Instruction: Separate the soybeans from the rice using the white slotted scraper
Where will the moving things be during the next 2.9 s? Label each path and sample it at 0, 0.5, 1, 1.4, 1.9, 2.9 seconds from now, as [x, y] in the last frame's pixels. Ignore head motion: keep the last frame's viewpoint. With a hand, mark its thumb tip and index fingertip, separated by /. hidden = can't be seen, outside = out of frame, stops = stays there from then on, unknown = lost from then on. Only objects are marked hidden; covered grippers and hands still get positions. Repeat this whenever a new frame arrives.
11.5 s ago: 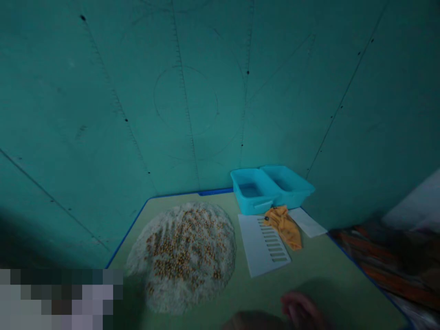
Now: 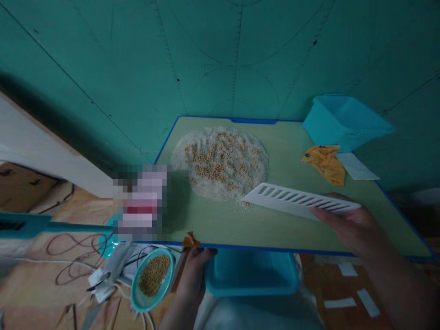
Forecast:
white slotted scraper: [299, 202] [299, 203] [299, 204] [294, 212] [295, 213] [295, 228]
left hand: [217, 249]/[216, 234] [217, 248]/[216, 233] [212, 242]/[207, 238] [212, 245]/[207, 241] [213, 246]/[210, 240] [210, 245]/[203, 240]

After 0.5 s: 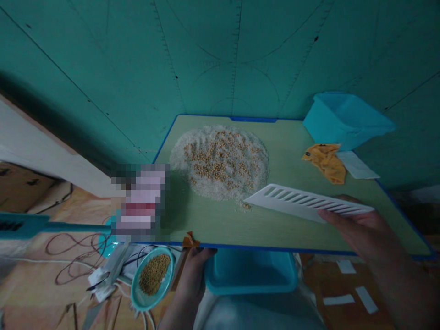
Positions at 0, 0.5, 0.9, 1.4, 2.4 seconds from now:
white slotted scraper: [299, 202] [299, 203] [294, 211] [295, 212] [296, 227]
left hand: [217, 248]/[216, 232] [211, 242]/[207, 238] [212, 245]/[207, 240] [212, 246]/[210, 239] [210, 245]/[202, 239]

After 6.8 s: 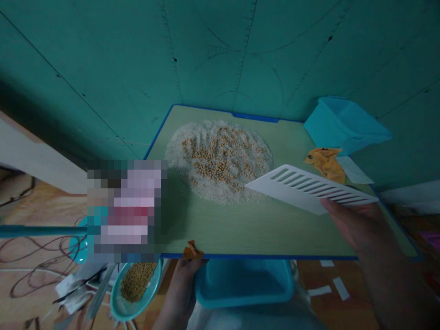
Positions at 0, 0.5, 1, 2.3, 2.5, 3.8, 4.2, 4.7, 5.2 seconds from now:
white slotted scraper: hidden hidden hidden [285, 212] [287, 221] hidden [297, 218] [303, 238] [310, 269]
teal rectangular plastic tub: [245, 282] [242, 282] [243, 280] [244, 282] [245, 282] [243, 284] [243, 284] [246, 284] [254, 291]
left hand: [208, 256]/[205, 242] [205, 254]/[200, 242] [206, 253]/[200, 241] [208, 256]/[204, 244] [209, 257]/[205, 241] [207, 260]/[204, 247] [207, 258]/[205, 245] [208, 259]/[204, 238] [215, 264]/[215, 251]

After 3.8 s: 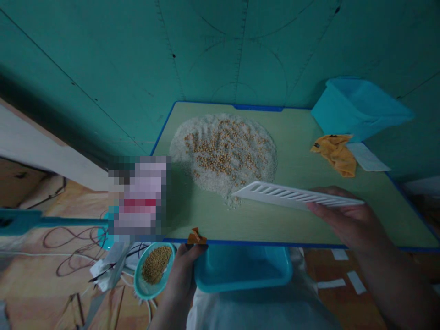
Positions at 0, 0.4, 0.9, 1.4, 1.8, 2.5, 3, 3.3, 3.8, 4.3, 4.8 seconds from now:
white slotted scraper: hidden [295, 206] [300, 225] [305, 253] [304, 241] hidden hidden [295, 192] [295, 194] [290, 196] [284, 200]
teal rectangular plastic tub: [243, 268] [243, 267] [247, 267] [254, 274] [253, 271] [249, 270] [249, 270] [250, 269] [249, 268] stops
left hand: [209, 245]/[207, 234] [209, 243]/[207, 233] [211, 244]/[207, 226] [218, 249]/[218, 238] [216, 248]/[215, 236] [215, 246]/[212, 232] [214, 244]/[211, 229] [215, 243]/[212, 229] [213, 242]/[208, 226] [211, 243]/[207, 231] [208, 244]/[201, 241]

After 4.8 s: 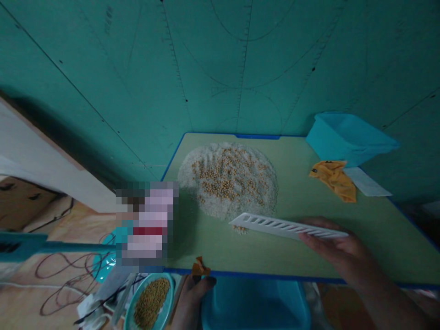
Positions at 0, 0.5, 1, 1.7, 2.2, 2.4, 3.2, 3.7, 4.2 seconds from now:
white slotted scraper: [287, 227] [285, 240] [282, 241] [286, 247] [286, 248] [287, 253] [294, 262] [266, 218] [265, 217]
teal rectangular plastic tub: [255, 304] [253, 304] [252, 305] [254, 305] [254, 306] [254, 304] [253, 304] [232, 295] [234, 299]
left hand: [213, 275]/[207, 271] [213, 276]/[213, 262] [213, 276]/[211, 261] [214, 273]/[213, 260] [215, 274]/[214, 259] [216, 274]/[214, 258] [213, 273]/[211, 261] [195, 272]/[192, 263] [195, 273]/[194, 257]
right hand: [300, 231]/[295, 227] [299, 243]/[291, 238] [296, 246]/[288, 241] [300, 251]/[294, 248] [299, 254]/[294, 250] [300, 257]/[293, 254] [307, 266]/[299, 263] [277, 220]/[273, 220] [277, 220]/[274, 219]

